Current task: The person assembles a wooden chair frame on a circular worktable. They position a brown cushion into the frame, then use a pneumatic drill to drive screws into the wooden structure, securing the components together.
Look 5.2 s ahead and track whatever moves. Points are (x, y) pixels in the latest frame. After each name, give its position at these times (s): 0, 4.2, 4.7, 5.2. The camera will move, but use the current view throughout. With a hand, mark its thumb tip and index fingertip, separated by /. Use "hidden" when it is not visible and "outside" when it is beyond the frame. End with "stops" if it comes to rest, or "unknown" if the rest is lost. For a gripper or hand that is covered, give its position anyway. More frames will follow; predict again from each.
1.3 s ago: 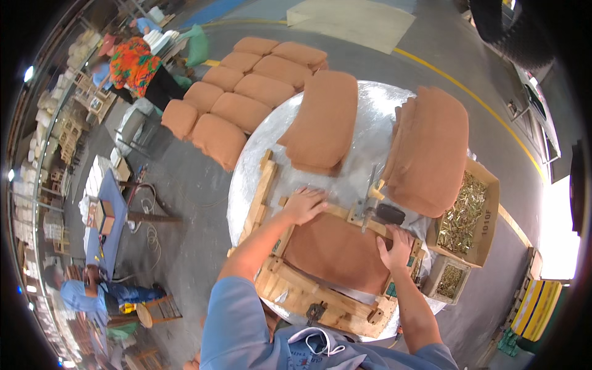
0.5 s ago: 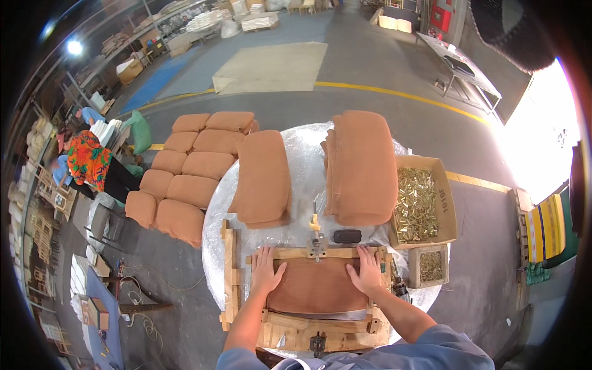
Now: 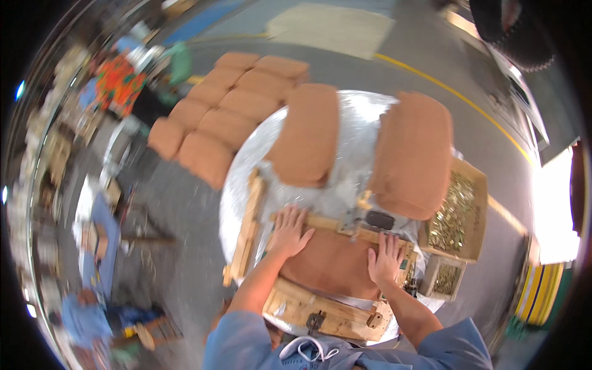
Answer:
left hand: (313, 231)/(303, 209) (311, 294)/(322, 284) (311, 297)/(322, 289) (311, 299)/(322, 289)

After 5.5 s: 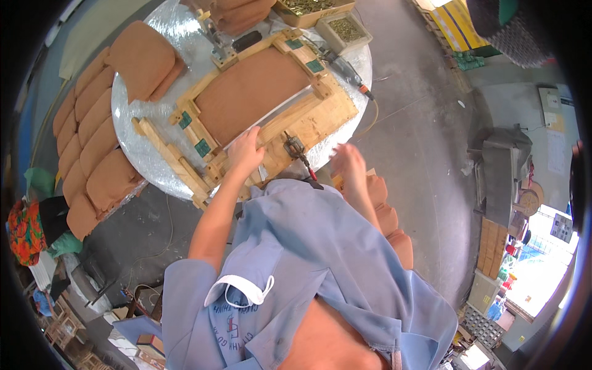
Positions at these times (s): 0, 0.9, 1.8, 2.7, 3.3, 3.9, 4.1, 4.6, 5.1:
red-handled toggle clamp: (296, 150) (292, 149) (270, 133) (291, 145) stops
left hand: (262, 148)/(257, 129) (265, 137)/(254, 116) (265, 137)/(251, 107) (188, 141)/(191, 154) (181, 146)/(188, 152) (177, 141)/(178, 147) (182, 102)/(174, 103) (195, 97)/(193, 100) (195, 93)/(193, 97)
right hand: (345, 146)/(337, 143) (305, 169)/(312, 166) (270, 123)/(276, 123) (296, 51)/(305, 50) (301, 44)/(307, 47) (298, 45)/(303, 44) (268, 36)/(271, 33) (256, 47)/(261, 48) (256, 46)/(261, 47)

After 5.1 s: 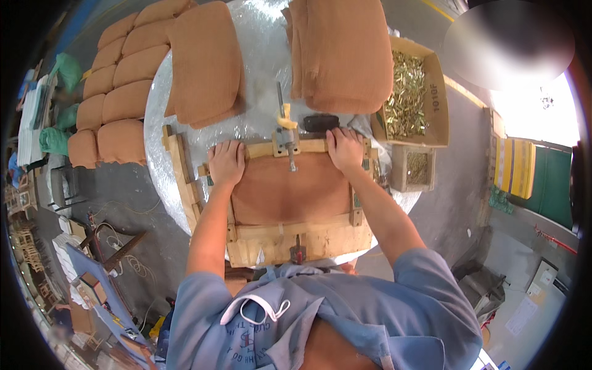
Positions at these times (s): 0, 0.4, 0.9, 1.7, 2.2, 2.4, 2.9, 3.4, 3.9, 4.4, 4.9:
curved wooden rail: (181, 178) (181, 178) (181, 178) (155, 189) (280, 225) (281, 185) (304, 166) (297, 159) (293, 162) (279, 163) (282, 159)
left hand: (242, 146)/(238, 145) (241, 143)/(237, 143) (241, 150)/(239, 140) (168, 221)/(165, 197) (263, 228)/(265, 211) (272, 184)/(274, 172) (289, 173)/(284, 153) (268, 174)/(260, 151) (272, 176)/(266, 153) (279, 175)/(272, 156) (281, 174)/(278, 153)
right hand: (331, 133)/(335, 135) (332, 131)/(336, 134) (316, 265)/(322, 261) (317, 241)/(319, 241) (319, 242)/(320, 242) (318, 242)/(319, 243) (317, 244)/(319, 245) (318, 242)/(319, 243) (321, 241)/(323, 242) (328, 237)/(327, 239) (330, 235)/(331, 235)

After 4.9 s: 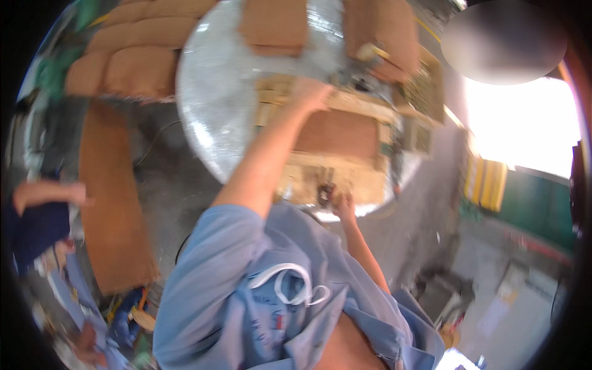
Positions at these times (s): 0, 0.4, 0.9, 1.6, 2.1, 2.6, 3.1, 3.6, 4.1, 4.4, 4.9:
yellow-handled toggle clamp: (361, 69) (361, 69) (361, 69) (361, 69) (355, 72) (354, 75) (354, 77) (355, 77) (356, 77) (336, 83) (343, 89)
right hand: (341, 194)/(341, 196) (338, 196)/(339, 198) (339, 196)/(339, 198) (382, 27)/(380, 25) (354, 27)/(358, 27) (356, 27)/(355, 37) (352, 29)/(350, 44) (352, 35)/(351, 48) (353, 40)/(354, 49) (338, 44)/(343, 52) (342, 41)/(346, 52)

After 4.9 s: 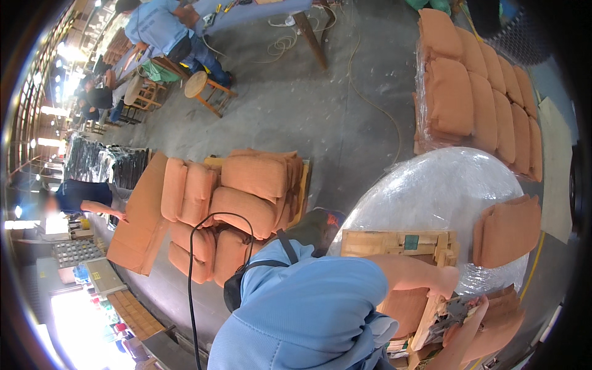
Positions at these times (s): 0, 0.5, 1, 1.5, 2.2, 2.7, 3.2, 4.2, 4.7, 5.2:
yellow-handled toggle clamp: (454, 311) (466, 300) (455, 315) stops
left hand: (428, 294)/(439, 293) (362, 288)/(383, 277) (336, 290)/(349, 276) (342, 289)/(349, 279) (331, 291)/(336, 280) (335, 293)/(341, 275) (331, 291)/(328, 282) (421, 197)/(410, 193) (429, 231)/(417, 221) (425, 215)/(410, 207)
right hand: (486, 296)/(477, 301) (495, 283)/(489, 280) (414, 306)/(429, 304) (408, 307)/(422, 306) (405, 291)/(421, 285) (407, 292)/(421, 287) (403, 292)/(417, 287) (390, 339)/(382, 335) (388, 341)/(380, 336) (387, 344)/(380, 339)

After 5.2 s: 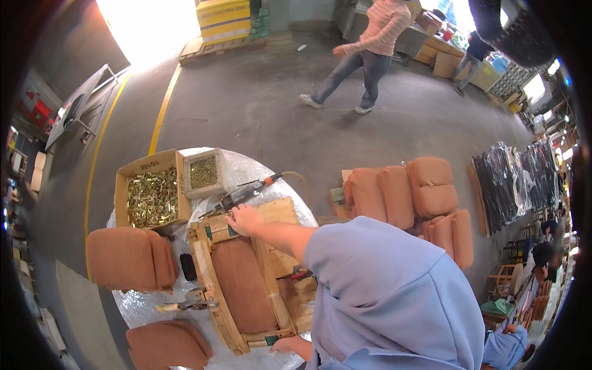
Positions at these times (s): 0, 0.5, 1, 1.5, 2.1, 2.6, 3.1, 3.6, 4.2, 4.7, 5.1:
left hand: (261, 344)/(272, 339) (273, 350)/(282, 340) (274, 349)/(282, 340) (278, 349)/(285, 341) (273, 352)/(284, 342) (245, 301)/(240, 305) (166, 188)/(160, 189) (169, 207)/(160, 206) (166, 202)/(169, 214) (174, 208)/(171, 207) (174, 206)/(171, 206)
right hand: (226, 218)/(235, 215) (228, 217)/(237, 214) (229, 217)/(238, 213) (233, 215)/(243, 213) (229, 217)/(237, 214) (276, 206)/(280, 208) (259, 221)/(263, 225) (257, 220)/(262, 224) (260, 215)/(270, 218) (259, 214)/(271, 217) (254, 211)/(261, 214)

